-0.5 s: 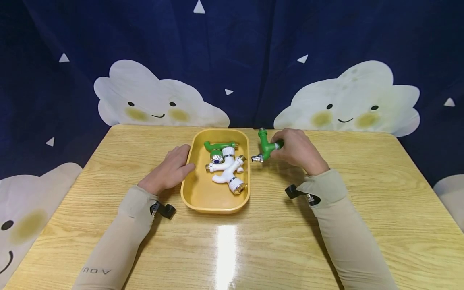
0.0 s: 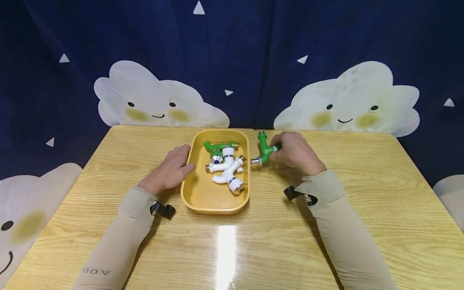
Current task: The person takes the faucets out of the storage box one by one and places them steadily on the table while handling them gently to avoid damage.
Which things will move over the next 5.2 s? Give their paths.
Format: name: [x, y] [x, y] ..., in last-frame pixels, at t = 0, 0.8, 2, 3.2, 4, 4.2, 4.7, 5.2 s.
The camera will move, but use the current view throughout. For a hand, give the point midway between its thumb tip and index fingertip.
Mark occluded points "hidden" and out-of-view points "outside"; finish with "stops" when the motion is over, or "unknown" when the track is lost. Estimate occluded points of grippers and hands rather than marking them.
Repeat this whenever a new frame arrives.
green plastic faucet: [266, 151] [263, 155] [259, 158] [259, 158] [255, 156] stops
right hand: [273, 152] [270, 155] [267, 157] [267, 156] [269, 150] [269, 148] [265, 147] [263, 147]

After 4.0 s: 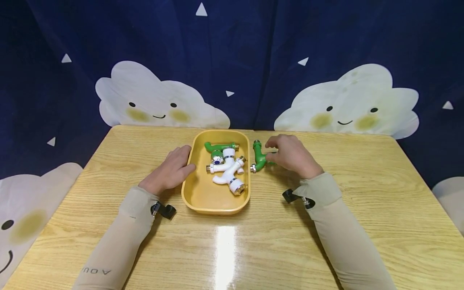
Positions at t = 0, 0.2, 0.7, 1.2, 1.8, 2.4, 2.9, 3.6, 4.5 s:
right hand: [269, 151] [269, 149] [266, 148] [264, 147] [257, 151] [248, 158] [243, 163] [236, 167] [231, 171]

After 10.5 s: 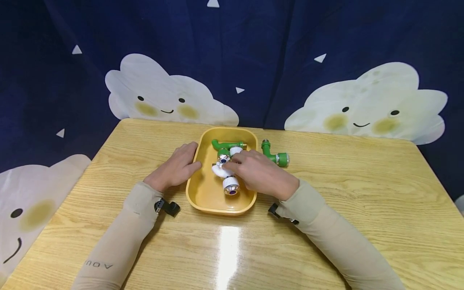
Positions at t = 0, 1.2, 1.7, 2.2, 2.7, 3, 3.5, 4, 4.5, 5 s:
white plastic faucet: [227, 176] [228, 170] [230, 166] [241, 161] [254, 159] [260, 157] [268, 152] [279, 149] [286, 148] [291, 146]
right hand: [233, 170] [236, 165] [239, 162] [250, 159] [263, 156] [267, 155] [276, 152] [287, 149] [293, 148] [297, 150]

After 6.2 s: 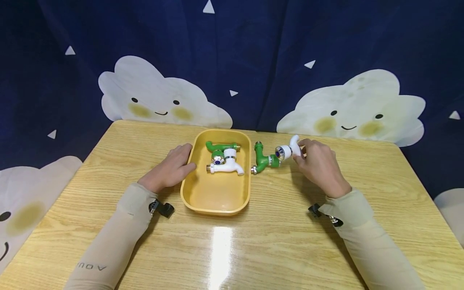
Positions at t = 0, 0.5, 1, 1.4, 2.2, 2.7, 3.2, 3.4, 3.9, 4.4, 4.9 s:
white plastic faucet: [293, 148] [298, 148] [301, 152] [301, 155] [301, 157] [301, 159] [292, 160] stops
right hand: [299, 150] [304, 151] [305, 155] [306, 160] [307, 165] [305, 168] [303, 167] [303, 163] [302, 160] [297, 159] [290, 160]

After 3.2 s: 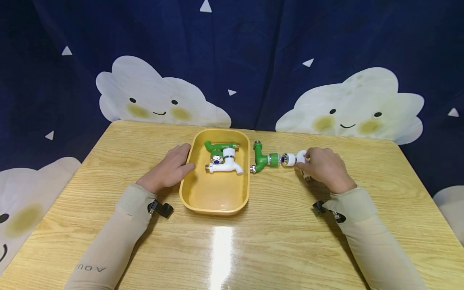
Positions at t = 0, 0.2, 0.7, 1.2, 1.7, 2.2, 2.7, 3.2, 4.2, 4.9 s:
right hand: [302, 165] [303, 162] [301, 159] [296, 158] [289, 159] [282, 160] [271, 160] [263, 159] [240, 159] [232, 157]

